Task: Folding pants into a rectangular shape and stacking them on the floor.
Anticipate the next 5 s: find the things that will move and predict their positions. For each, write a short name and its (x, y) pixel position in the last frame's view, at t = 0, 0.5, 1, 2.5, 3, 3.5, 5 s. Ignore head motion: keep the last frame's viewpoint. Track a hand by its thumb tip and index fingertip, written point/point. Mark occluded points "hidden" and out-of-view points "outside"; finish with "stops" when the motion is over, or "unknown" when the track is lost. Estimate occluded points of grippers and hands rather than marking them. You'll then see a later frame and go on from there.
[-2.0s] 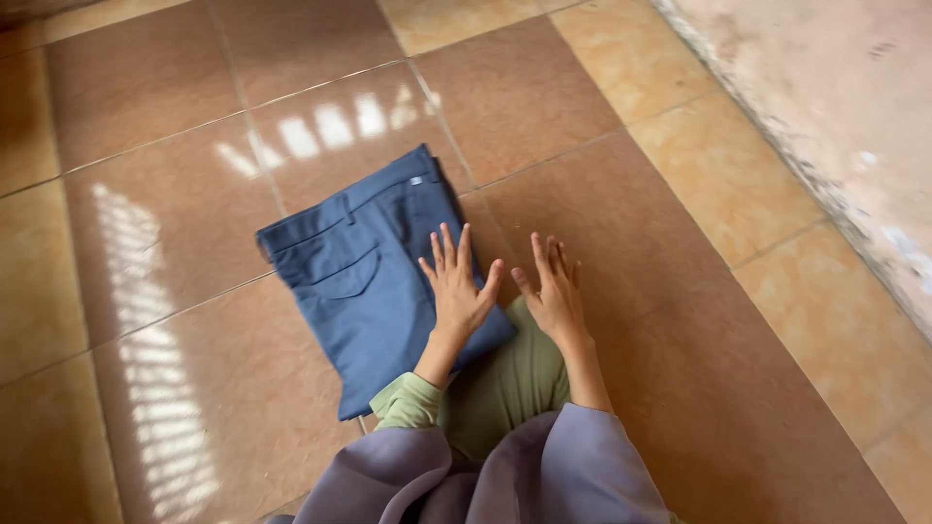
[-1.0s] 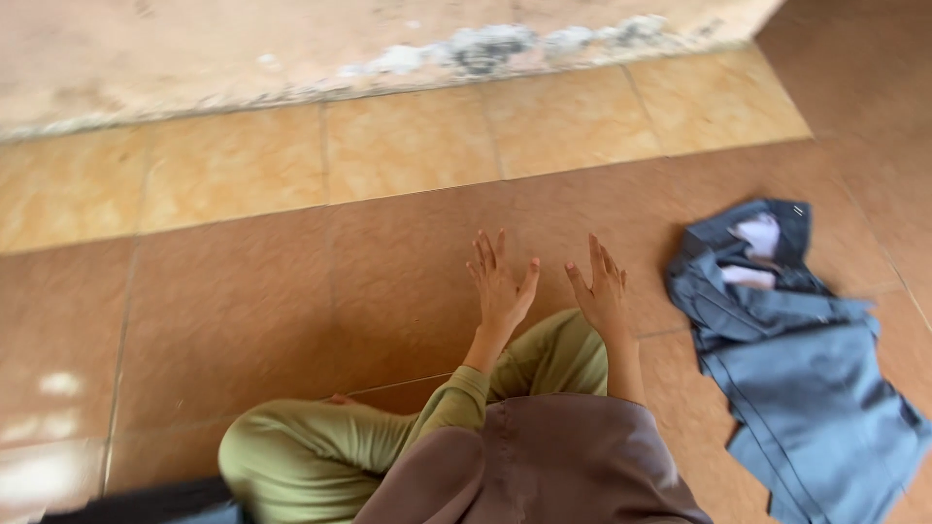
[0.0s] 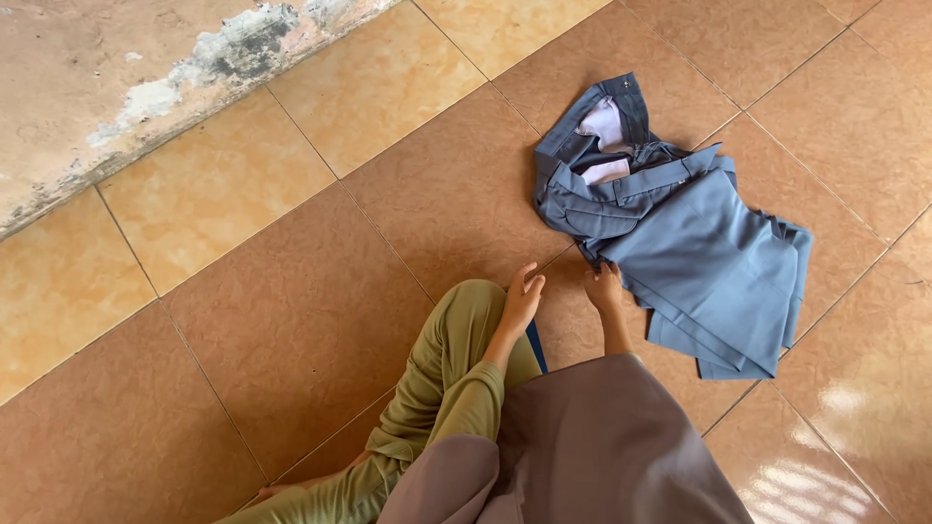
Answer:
blue-gray pants: (658, 226) (622, 226) (536, 256) (269, 351) (257, 357) (284, 360) (308, 350)
left hand: (543, 277)/(535, 262) (522, 253)/(520, 270) (512, 289)/(510, 284) (257, 401)/(212, 412) (303, 333)/(255, 336) (195, 433)/(204, 423) (251, 415)/(245, 408)
right hand: (587, 269)/(601, 262) (559, 248)/(555, 262) (567, 293)/(584, 254) (304, 329)/(290, 328) (357, 352)/(330, 349) (396, 285)/(385, 265) (349, 310)/(348, 329)

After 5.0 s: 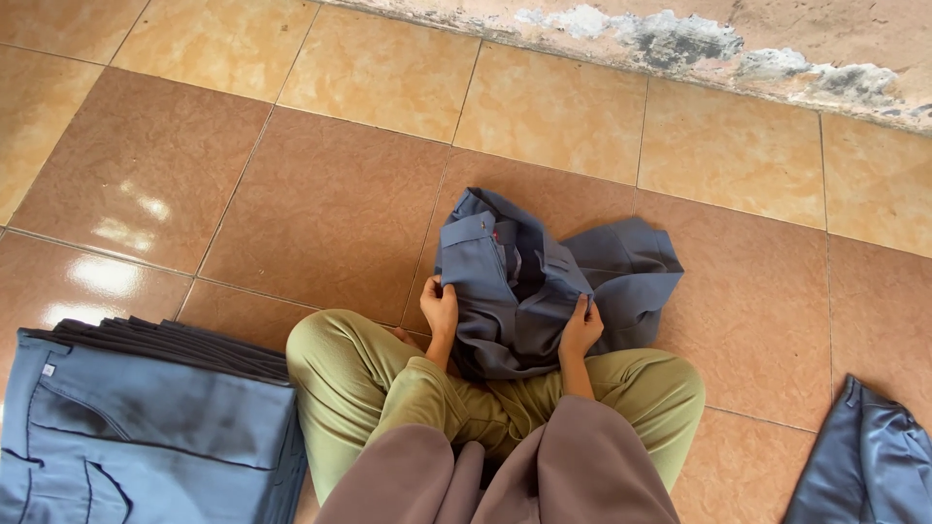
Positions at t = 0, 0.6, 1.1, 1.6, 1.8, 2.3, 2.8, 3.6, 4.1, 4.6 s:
blue-gray pants: (532, 291) (525, 301) (532, 306) (534, 272) (512, 307) (484, 300) (475, 252) (512, 161) (510, 218) (475, 223)
left hand: (446, 288)/(449, 280) (451, 280)/(449, 281) (445, 260)/(441, 251) (481, 184)/(478, 198) (526, 192)/(493, 201) (409, 154)/(422, 180) (303, 127)/(312, 114) (288, 198)/(277, 201) (463, 281)/(450, 259) (366, 259)/(366, 262)
right hand: (586, 297)/(571, 308) (523, 316)/(547, 276) (613, 262)/(615, 275) (578, 199)/(569, 222) (495, 221)/(508, 224) (516, 292)/(504, 282) (547, 316)/(568, 330) (754, 256)/(795, 227) (605, 307)/(609, 301) (626, 309)/(627, 308)

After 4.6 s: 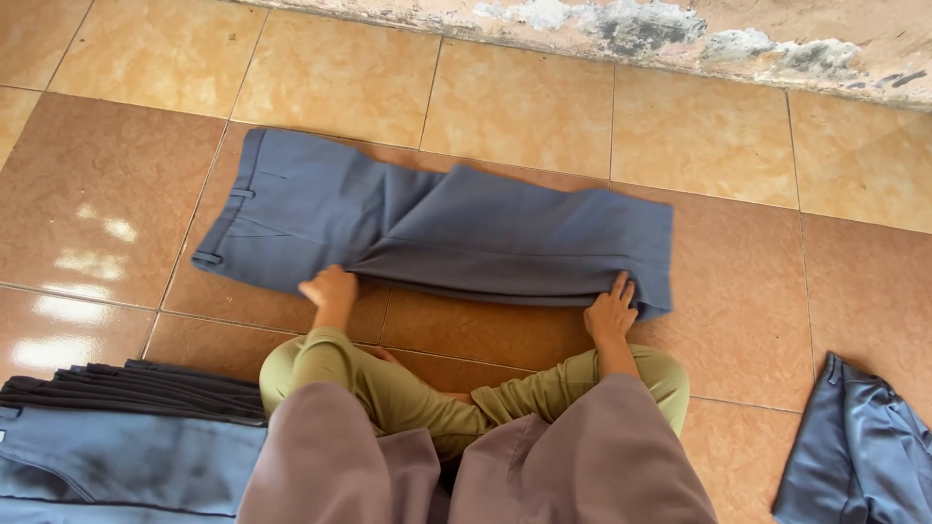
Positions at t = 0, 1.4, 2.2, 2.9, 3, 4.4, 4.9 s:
blue-gray pants: (444, 230) (431, 230) (387, 226) (389, 229) (388, 230) (380, 237) (359, 232)
left hand: (335, 276)/(335, 278) (373, 281)/(368, 259) (420, 295)/(413, 290) (418, 311)/(416, 307) (418, 311)/(417, 307) (454, 273)/(451, 279) (380, 261)/(375, 247)
right hand: (602, 306)/(603, 304) (624, 318)/(633, 304) (632, 284)/(651, 297) (620, 297)/(647, 299) (620, 297)/(649, 302) (468, 300)/(470, 292) (488, 298)/(492, 281)

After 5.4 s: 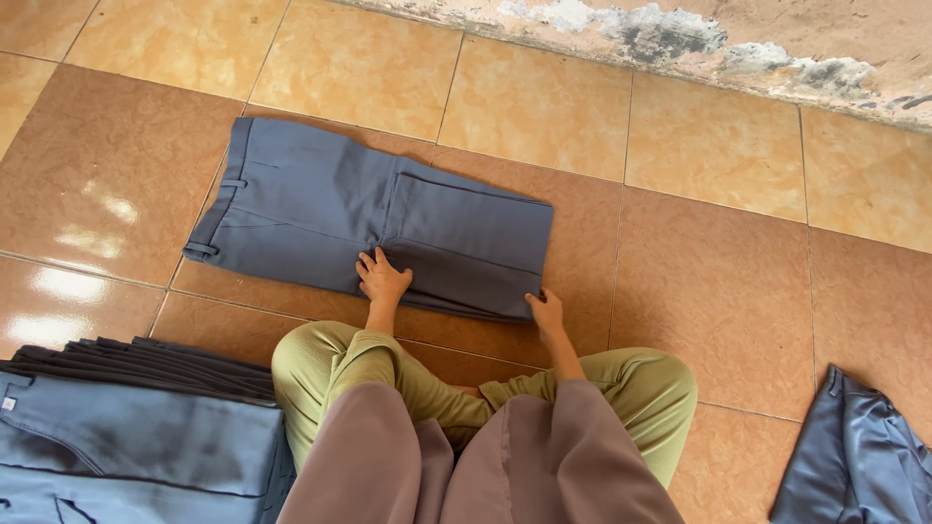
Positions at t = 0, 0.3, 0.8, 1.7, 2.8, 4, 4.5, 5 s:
blue-gray pants: (374, 221) (431, 229) (569, 265) (501, 253) (486, 248) (496, 239) stops
left hand: (408, 273)/(377, 250) (439, 276)/(433, 256) (461, 297)/(451, 262) (460, 258)/(458, 261) (466, 298)/(448, 279) (443, 268)/(427, 268) (451, 274)/(438, 270) (444, 278)/(429, 268)
right hand: (526, 293)/(539, 287) (594, 278)/(611, 270) (742, 293)/(736, 286) (453, 277)/(453, 253) (530, 319)/(542, 311) (544, 301)/(570, 289) (552, 297)/(576, 281) (534, 305)/(553, 288)

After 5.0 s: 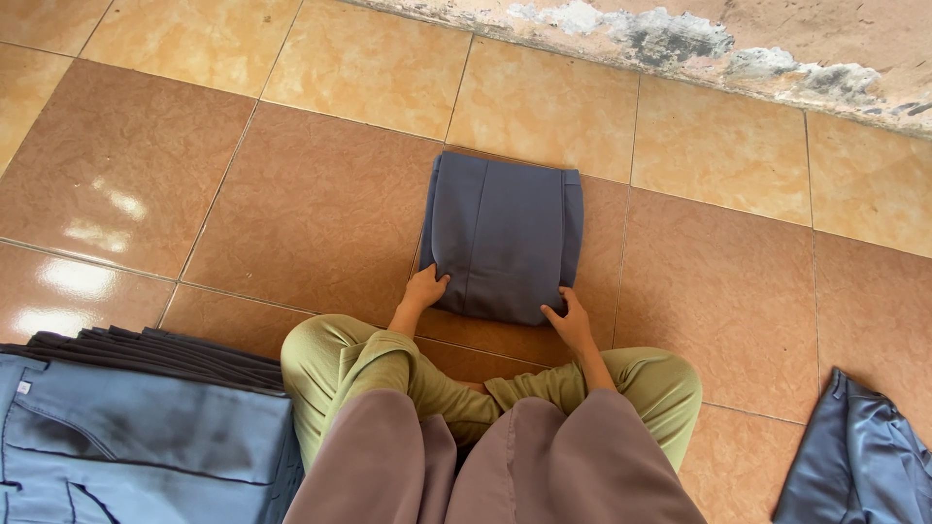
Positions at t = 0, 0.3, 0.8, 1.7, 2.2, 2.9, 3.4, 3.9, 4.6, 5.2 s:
blue-gray pants: (502, 239) (503, 239) (503, 245) (504, 247) (501, 247) (546, 239) (529, 246) (525, 239) (519, 247) (517, 247)
left hand: (450, 276)/(435, 266) (449, 275)/(436, 267) (442, 275)/(439, 269) (445, 280)/(424, 267) (477, 345)/(477, 288) (531, 318)/(530, 277) (547, 318)/(539, 307) (468, 295)/(442, 285) (435, 284)/(430, 276) (431, 295)/(425, 290)
right hand: (540, 304)/(559, 287) (538, 306)/(539, 298) (536, 308)/(543, 294) (544, 305)/(556, 309) (546, 305)/(562, 291) (568, 247)/(580, 237) (454, 317)/(465, 294) (585, 302)/(602, 292) (574, 301)/(584, 291) (576, 309)/(590, 304)

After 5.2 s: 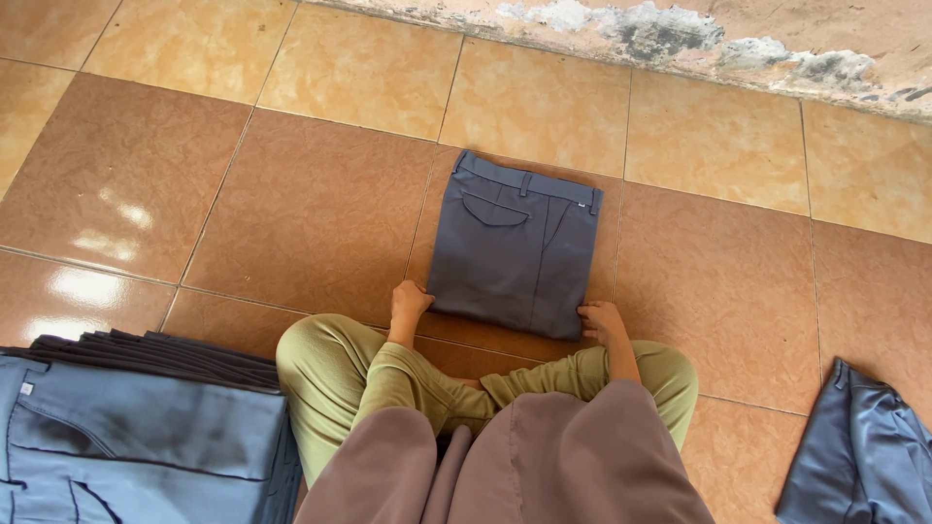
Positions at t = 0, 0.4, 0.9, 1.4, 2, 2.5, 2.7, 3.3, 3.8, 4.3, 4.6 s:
blue-gray pants: (514, 247) (516, 245) (512, 272) (514, 275) (508, 272) (301, 333) (156, 449) (141, 490) outside outside outside
left hand: (430, 297)/(424, 293) (425, 295)/(426, 291) (444, 330)/(429, 307) (466, 251)/(449, 255) (420, 256)/(411, 263) (181, 442)/(209, 423) outside outside outside (106, 506)/(59, 522) (94, 507)/(65, 517)
right hand: (575, 308)/(588, 303) (586, 298)/(588, 296) (565, 318)/(570, 313) (560, 266)/(571, 273) (590, 267)/(584, 260) (427, 275)/(409, 257) (279, 327)/(255, 309) (186, 388)/(199, 380) (140, 427)/(123, 381) (116, 512)/(85, 463) (111, 509)/(85, 461)

